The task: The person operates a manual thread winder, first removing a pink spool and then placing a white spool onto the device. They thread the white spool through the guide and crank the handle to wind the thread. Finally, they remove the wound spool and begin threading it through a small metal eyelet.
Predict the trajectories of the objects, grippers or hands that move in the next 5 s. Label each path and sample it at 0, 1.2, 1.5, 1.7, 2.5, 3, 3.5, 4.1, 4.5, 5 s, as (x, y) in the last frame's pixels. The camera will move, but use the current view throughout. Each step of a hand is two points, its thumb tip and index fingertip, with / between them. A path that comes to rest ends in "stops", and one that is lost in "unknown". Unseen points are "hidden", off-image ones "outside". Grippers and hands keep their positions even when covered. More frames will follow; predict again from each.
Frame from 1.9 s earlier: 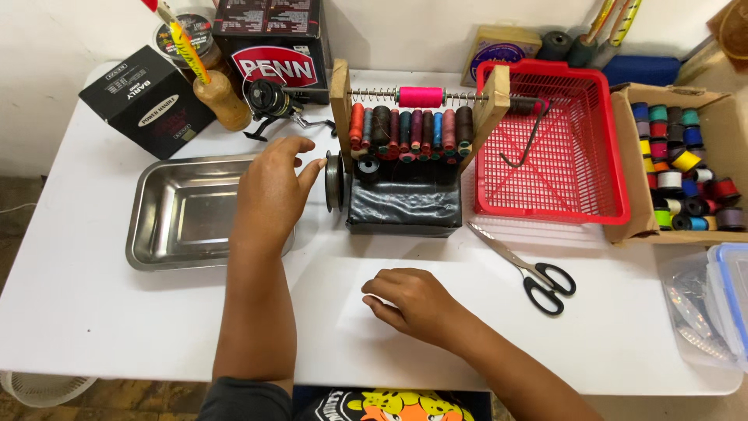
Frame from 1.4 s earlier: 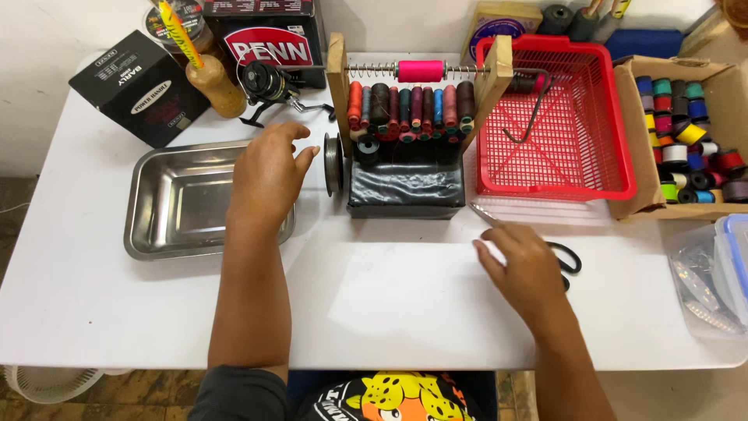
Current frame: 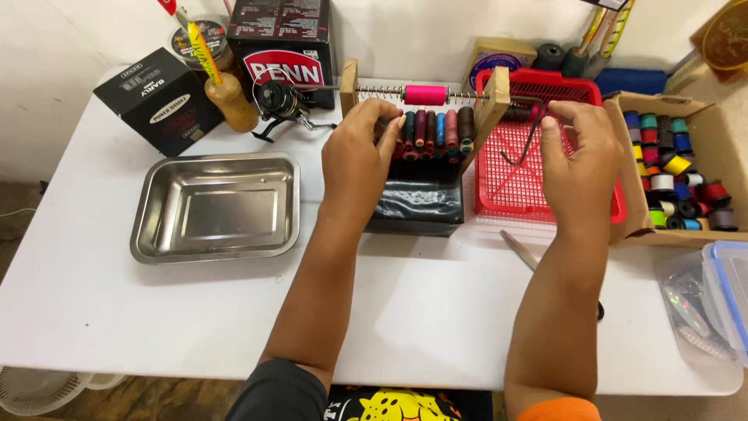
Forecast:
left hand: (397, 121)/(397, 120) (390, 101)/(397, 83) (394, 111)/(407, 80) (394, 120)/(408, 82) (407, 125)/(420, 78) (405, 128)/(421, 73) (401, 137)/(416, 83) (401, 132)/(420, 83) (405, 125)/(426, 75) (399, 129)/(420, 86)
right hand: (550, 120)/(548, 106) (414, 148)/(417, 135) (399, 138)/(411, 124) (400, 134)/(401, 128) (422, 148)/(419, 153) (423, 150)/(421, 155) (425, 153)/(423, 151) (423, 151)/(420, 150) (421, 146)/(419, 150) (419, 146)/(416, 146)

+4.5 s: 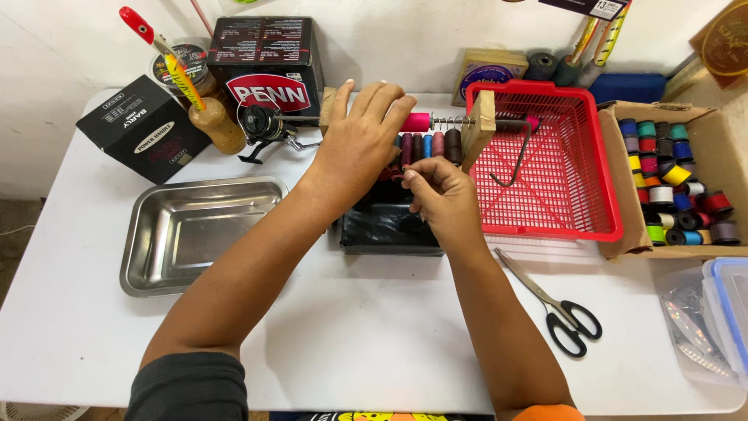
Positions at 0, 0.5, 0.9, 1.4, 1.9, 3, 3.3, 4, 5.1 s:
left hand: (393, 149)/(411, 100) (387, 151)/(406, 109) (386, 154)/(409, 112) (386, 154)/(411, 112) (389, 151)/(411, 112) (390, 149)/(410, 113) (394, 149)/(409, 111) (389, 120)/(403, 121) (378, 148)/(368, 118)
right hand: (409, 172)/(407, 176) (407, 172)/(404, 172) (407, 169)/(404, 168) (408, 164)/(406, 162) (406, 159)/(427, 144) (417, 143)/(411, 147) (437, 144)/(434, 143) (571, 132)/(565, 129) (526, 123)/(515, 124)

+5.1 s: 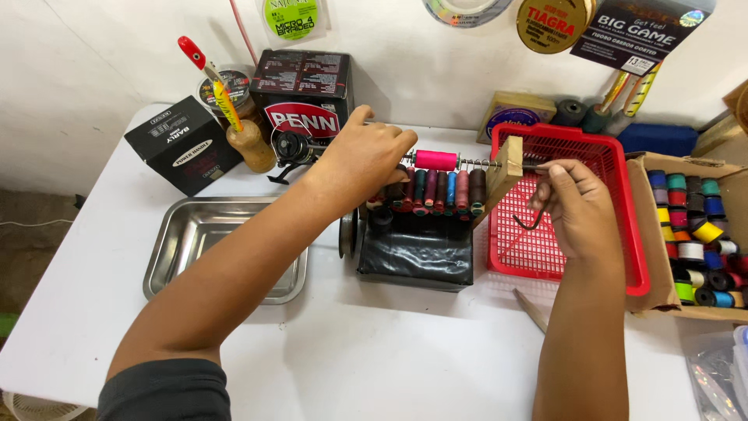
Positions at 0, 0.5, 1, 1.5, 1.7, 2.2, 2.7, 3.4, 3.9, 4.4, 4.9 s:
metal rod with bent crank handle: (486, 164) (487, 162) (486, 163) (488, 161) (487, 162) (489, 163) (526, 168) (537, 169) (543, 170) (556, 170) (577, 174)
left hand: (404, 180)/(397, 152) (420, 173)/(401, 153) (420, 176)/(402, 153) (419, 174)/(397, 153) (421, 175)/(400, 152) (420, 173)/(398, 154) (419, 175)/(401, 153) (418, 173)/(399, 153) stops
right hand: (553, 169)/(542, 168) (550, 167)/(542, 176) (550, 168)/(541, 172) (552, 169)/(544, 172) (552, 169)/(542, 172) (552, 172)/(544, 168) (584, 173)/(575, 173) (603, 175)/(596, 175) (613, 175)/(605, 174) (625, 175)/(619, 179) (660, 177)/(661, 190)

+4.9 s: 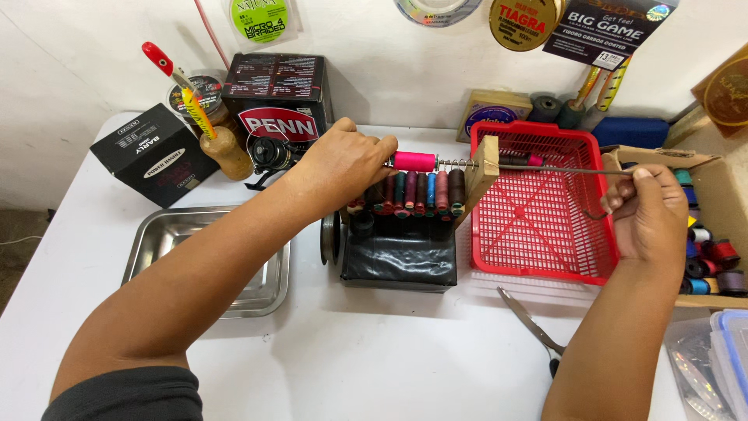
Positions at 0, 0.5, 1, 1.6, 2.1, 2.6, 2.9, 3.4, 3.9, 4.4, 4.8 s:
metal coil spring: hidden hidden hidden hidden (321, 171) hidden hidden hidden hidden hidden (391, 265)
small metal washer: hidden hidden hidden (392, 147) (333, 158) (379, 211) (398, 233) (422, 261) stops
left hand: (397, 170)/(378, 157) (395, 173)/(374, 158) (397, 175)/(375, 161) (383, 142)/(382, 146) (337, 162)/(347, 159) (408, 269)/(404, 273) (417, 254)/(415, 250) (429, 268)/(428, 251) (423, 267)/(428, 249) (421, 270)/(426, 253) (370, 265)/(360, 240)
right hand: (635, 170)/(636, 182) (643, 172)/(644, 181) (641, 174)/(641, 183) (644, 172)/(642, 181) (643, 173)/(643, 186) (643, 172)/(649, 184) (646, 172)/(649, 183) (646, 173)/(644, 184) (645, 171)/(647, 183) (644, 170)/(636, 175) outside/(730, 173)

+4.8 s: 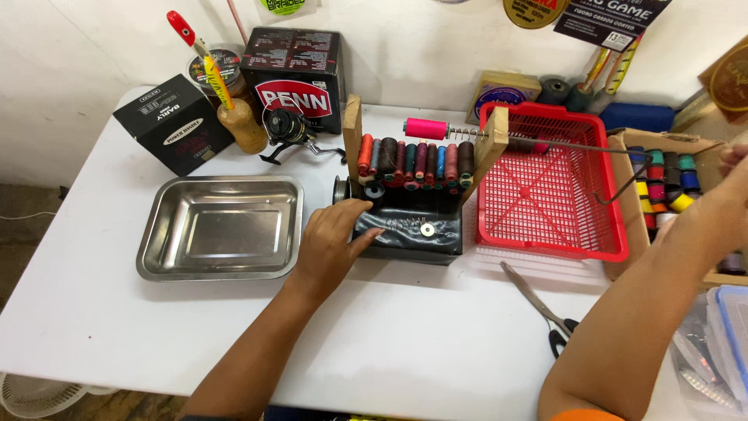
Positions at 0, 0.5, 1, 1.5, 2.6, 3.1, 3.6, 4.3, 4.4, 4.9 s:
bright pink thread spool: (427, 129) (427, 129) (427, 129) (427, 129) (410, 122) (381, 110) (345, 120) (370, 208) (369, 206) (382, 190)
left hand: (378, 231)/(369, 206) (391, 224)/(396, 214) (392, 219)/(393, 207) (410, 111)/(410, 103) (396, 130)/(405, 110) (365, 117)/(369, 102) (350, 138)/(346, 109) (369, 223)/(367, 197) (369, 221)/(367, 196) (387, 208)/(373, 184)
right hand: (747, 157)/(730, 147) (435, 243)/(432, 233) (449, 231)/(448, 222) (533, 170)/(533, 161) (522, 166)/(531, 140) unknown

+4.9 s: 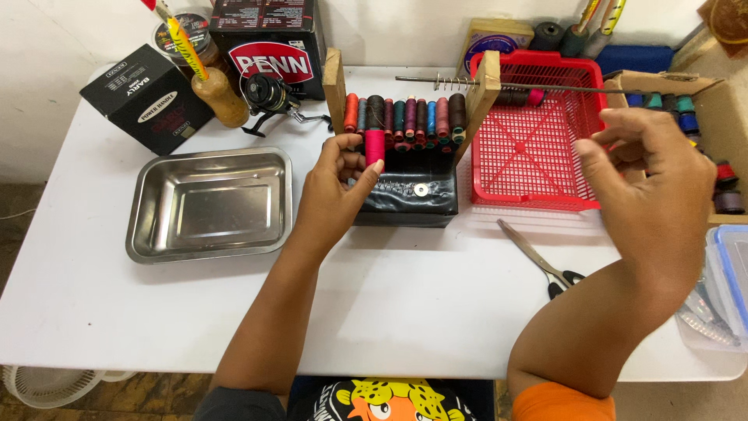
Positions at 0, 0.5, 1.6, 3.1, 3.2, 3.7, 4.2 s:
bright pink thread spool: (374, 149) (398, 166) (523, 135) (430, 137) (426, 133) (399, 119) (363, 110)
left hand: (380, 167)/(364, 143) (403, 184)/(388, 181) (338, 186)/(332, 182) (361, 125)/(344, 114) (367, 128)/(350, 117) (351, 128)/(348, 120) (334, 121)/(335, 116)
right hand: (578, 145)/(598, 121) (417, 194)/(405, 146) (513, 166)/(538, 116) (439, 158)/(434, 124) (434, 158)/(430, 126) (402, 146)/(401, 114) (372, 137)/(367, 105)

